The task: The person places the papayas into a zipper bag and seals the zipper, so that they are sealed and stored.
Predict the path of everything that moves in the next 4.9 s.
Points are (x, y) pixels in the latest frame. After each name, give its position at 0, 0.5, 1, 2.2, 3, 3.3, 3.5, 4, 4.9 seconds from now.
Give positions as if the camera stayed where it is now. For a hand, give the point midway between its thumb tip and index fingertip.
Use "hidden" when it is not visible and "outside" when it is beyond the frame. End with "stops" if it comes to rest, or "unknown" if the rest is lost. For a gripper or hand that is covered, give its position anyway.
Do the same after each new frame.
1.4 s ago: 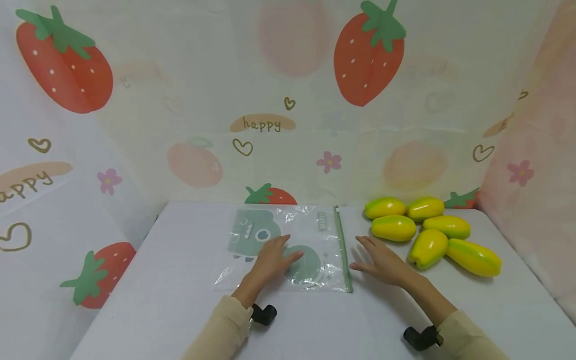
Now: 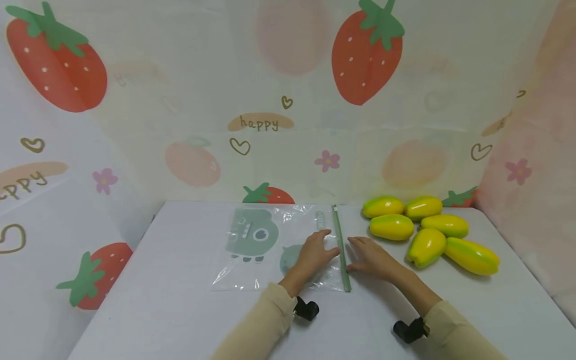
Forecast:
left hand: (329, 236) (334, 240) (334, 243) (330, 248) (329, 249) (328, 250) (325, 251) (323, 259) (322, 261)

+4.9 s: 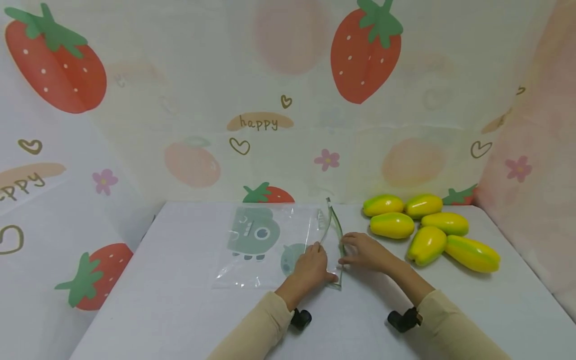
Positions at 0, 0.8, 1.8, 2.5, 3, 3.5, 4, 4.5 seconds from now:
yellow-green papaya: (392, 225) (392, 225) (390, 225) (389, 225) (388, 224) (380, 227) (371, 229) (355, 228)
right hand: (333, 247) (361, 219) (377, 218) (379, 222) (378, 221) (371, 222) (363, 221) (346, 219)

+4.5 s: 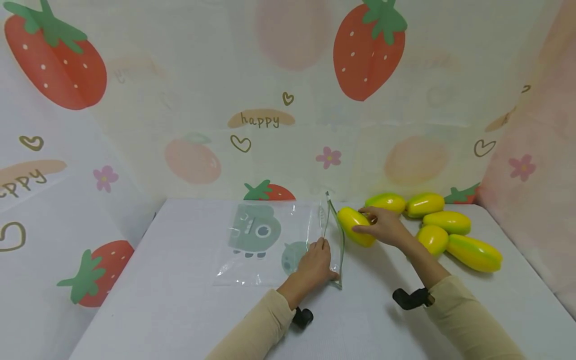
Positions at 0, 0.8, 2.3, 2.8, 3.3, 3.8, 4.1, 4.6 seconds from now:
yellow-green papaya: (356, 227) (344, 231) (344, 232) (345, 232) (344, 234) (339, 229) (334, 225) (330, 227)
left hand: (326, 254) (327, 253) (321, 245) (324, 248) (325, 243) (324, 239) (325, 237) (329, 238)
right hand: (347, 217) (336, 221) (335, 222) (337, 221) (338, 225) (334, 220) (330, 217) (328, 222)

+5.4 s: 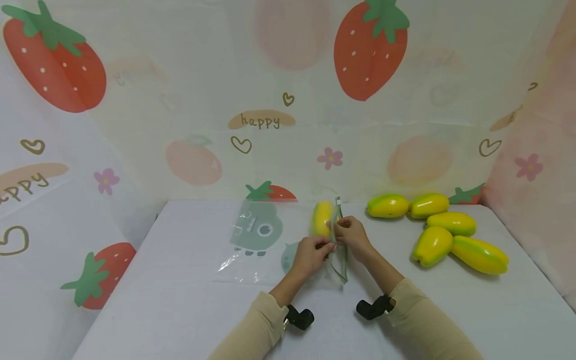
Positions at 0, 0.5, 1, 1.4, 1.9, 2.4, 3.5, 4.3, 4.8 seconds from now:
yellow-green papaya: (324, 220) (308, 222) stops
right hand: (329, 221) (322, 221) (337, 212) (350, 205) (361, 198) (371, 197) (376, 201) (376, 202) (371, 205)

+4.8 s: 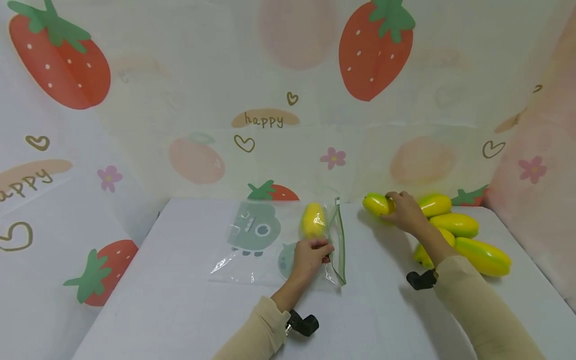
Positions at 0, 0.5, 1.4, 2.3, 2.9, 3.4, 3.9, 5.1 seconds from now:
yellow-green papaya: (383, 207) (378, 215) (362, 227) (338, 232) (332, 226) (329, 223) (316, 221) (316, 221)
right hand: (373, 205) (370, 210) (354, 220) (332, 222) (332, 221) (333, 223) (328, 221) (349, 218)

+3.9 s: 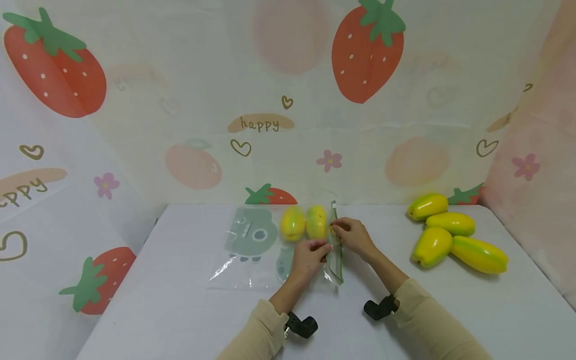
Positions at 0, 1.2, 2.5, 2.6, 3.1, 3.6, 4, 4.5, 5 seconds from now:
yellow-green papaya: (432, 247) (432, 247) (432, 247) (430, 248) (429, 246) (426, 245) (426, 246) (415, 243) (399, 240)
right hand: (326, 223) (347, 219) (422, 221) (427, 224) (419, 239) (417, 232) (418, 232) (408, 229) (391, 226)

